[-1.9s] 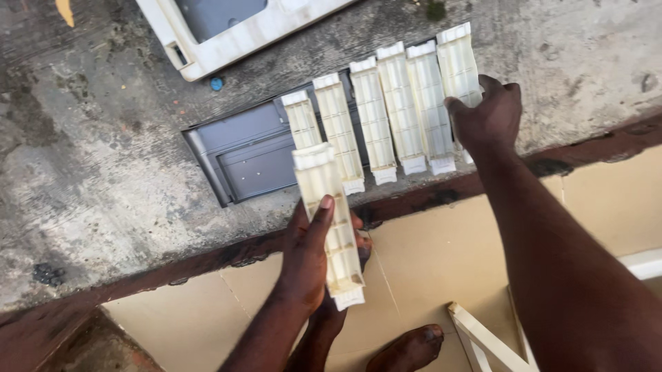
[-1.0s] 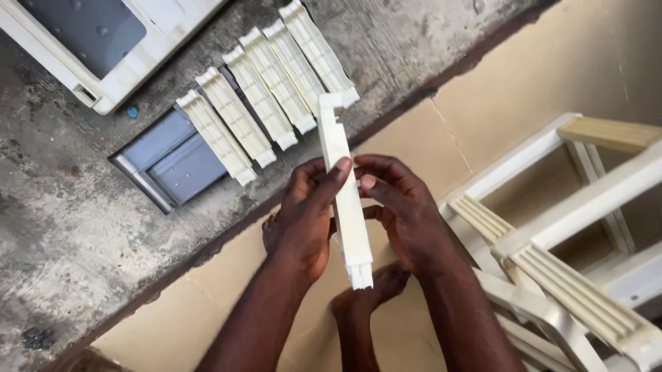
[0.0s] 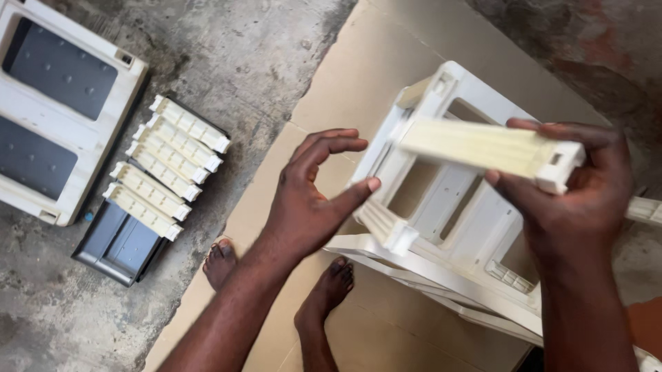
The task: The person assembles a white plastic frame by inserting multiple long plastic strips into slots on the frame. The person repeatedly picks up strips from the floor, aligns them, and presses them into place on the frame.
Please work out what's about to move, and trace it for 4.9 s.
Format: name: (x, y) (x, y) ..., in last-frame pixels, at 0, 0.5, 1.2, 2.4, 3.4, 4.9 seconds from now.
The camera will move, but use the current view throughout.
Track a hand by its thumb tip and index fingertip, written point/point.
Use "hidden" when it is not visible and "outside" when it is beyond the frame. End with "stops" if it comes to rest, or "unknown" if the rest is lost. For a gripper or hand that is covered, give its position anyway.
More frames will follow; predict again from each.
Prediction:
cream ribbed plastic strip: (486, 151) (506, 85) (489, 68) (470, 79) (429, 64) (409, 42)
white plastic shelf frame with two openings: (445, 289) (445, 289) (445, 289) (445, 289) (445, 289) (427, 303)
left hand: (376, 188)/(364, 148) (421, 156)/(415, 136) (399, 185)/(393, 156) (437, 110)/(452, 82) (415, 101)/(416, 62) (317, 255)/(308, 237)
right hand: (487, 164)/(546, 123) (492, 104)/(540, 78) (469, 90)/(515, 52) (458, 101)/(503, 53) (458, 270)/(484, 262) (482, 338)/(497, 330)

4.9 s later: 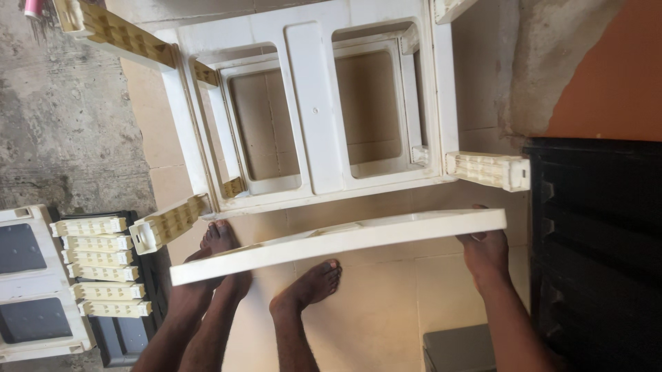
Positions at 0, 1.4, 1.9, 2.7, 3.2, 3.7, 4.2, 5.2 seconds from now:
white plastic shelf frame with two openings: (341, 242) (313, 54) (309, 56) (260, 21) (258, 25) (312, 39) (270, 50) (264, 66)
left hand: (221, 267)/(213, 255) (130, 47)/(107, 50) (140, 55)/(124, 63) (148, 49)/(139, 4) (145, 55)/(135, 7) (155, 166)/(146, 133) (207, 221)/(189, 189) (194, 220)/(194, 182)
right hand: (455, 227)/(474, 207) outside outside outside outside outside (175, 203)/(168, 135) (183, 259)/(163, 151)

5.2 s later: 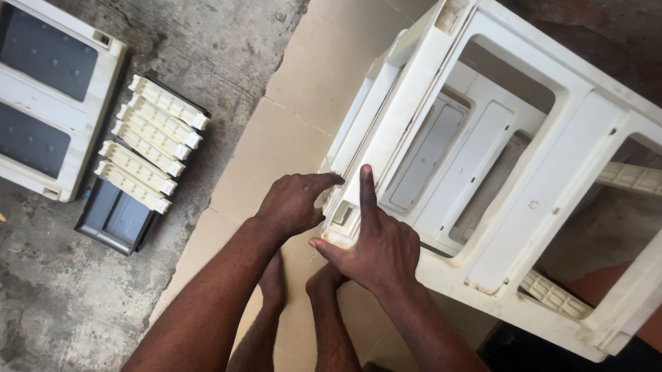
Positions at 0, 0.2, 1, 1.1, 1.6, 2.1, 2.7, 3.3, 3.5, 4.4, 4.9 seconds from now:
white plastic shelf frame with two openings: (536, 196) (534, 200) (514, 200) (512, 201) (514, 202) (522, 201) (516, 197) (496, 183) (490, 179) (541, 204) (535, 195)
left hand: (323, 213)/(343, 183) (320, 214)/(342, 185) (313, 209)/(338, 184) (311, 208)/(336, 185) (324, 145)/(342, 113) (456, 80)/outside (447, 86)/(449, 22) unknown
right hand: (318, 251)/(376, 169) (315, 250)/(376, 169) (310, 239)/(365, 170) (310, 238)/(362, 170) (309, 249)/(352, 182) (304, 242)/(342, 177) (311, 237)/(353, 173) (462, 343)/(466, 349) (505, 359)/(504, 361) (550, 309)/(567, 300) (541, 306)/(557, 298)

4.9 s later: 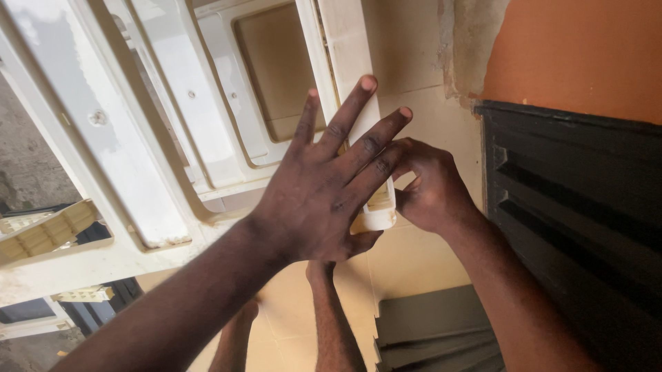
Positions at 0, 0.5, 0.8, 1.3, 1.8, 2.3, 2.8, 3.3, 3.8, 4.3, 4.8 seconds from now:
white plastic shelf frame with two openings: (96, 114) (106, 109) (129, 106) (133, 110) (139, 119) (130, 85) (141, 106) (149, 105) (155, 97) (211, 118) (198, 92)
left hand: (370, 235)/(398, 150) (397, 238)/(405, 130) (393, 233)/(408, 127) (395, 229)/(420, 118) (406, 67)/outside outside outside outside outside outside outside
right hand: (382, 188)/(385, 168) (411, 145)/(393, 132) (415, 127)/(399, 126) (416, 129)/(408, 146) (418, 141)/(406, 154) (426, 151)/(410, 169) (438, 139)/(419, 163) (433, 141)/(413, 168) (446, 137)/(420, 164) (453, 128)/(432, 153) (439, 121)/(450, 144)

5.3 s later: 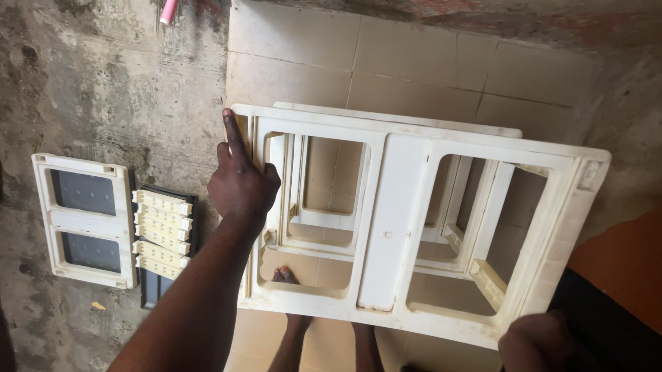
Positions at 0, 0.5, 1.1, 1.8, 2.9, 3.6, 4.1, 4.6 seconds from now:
white plastic shelf frame with two openings: (391, 226) (389, 219) (392, 226) (393, 225) (404, 217) (403, 216) (405, 217) (397, 230)
left hand: (267, 169)/(221, 110) (257, 164)/(220, 106) (262, 165)/(219, 115) (263, 168)/(220, 116) (275, 250)/(227, 208) (275, 246)/(229, 202) (275, 247)/(229, 207) (277, 255)/(233, 214)
right hand: (533, 284)/(553, 301) (505, 266)/(548, 277) (505, 275)/(550, 285) (504, 275)/(552, 283) (520, 267)/(571, 273) (517, 267)/(558, 271) (520, 265)/(566, 276) (532, 264)/(607, 267)

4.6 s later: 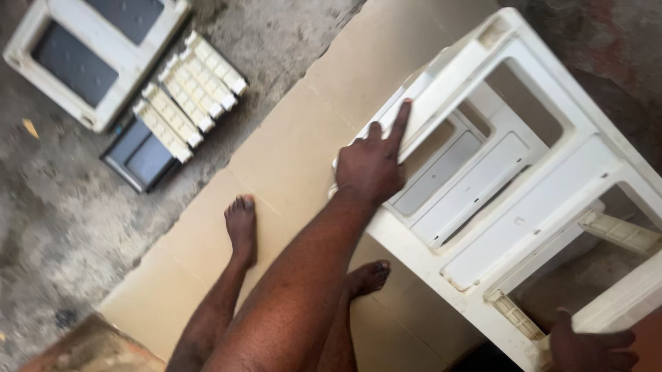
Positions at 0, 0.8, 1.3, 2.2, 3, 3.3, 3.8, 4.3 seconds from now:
white plastic shelf frame with two openings: (525, 215) hidden hidden hidden (483, 148) stops
cream ribbed plastic strip: (163, 131) (163, 131) (163, 131) (100, 195) (148, 207) (160, 197) (491, 57) outside
left hand: (400, 168)/(407, 96) (112, 251)/(110, 243) (128, 233)/(131, 226) (77, 197)/(94, 189) (169, 198)/(192, 188) (180, 210)/(216, 214) (368, 54)/outside (394, 27)/outside
right hand: (568, 313)/(642, 345) (180, 196)/(188, 194) (169, 186)/(181, 189) (129, 241)/(132, 241) (177, 188)/(196, 175) (189, 205)/(210, 178) (492, 72)/(540, 36) outside

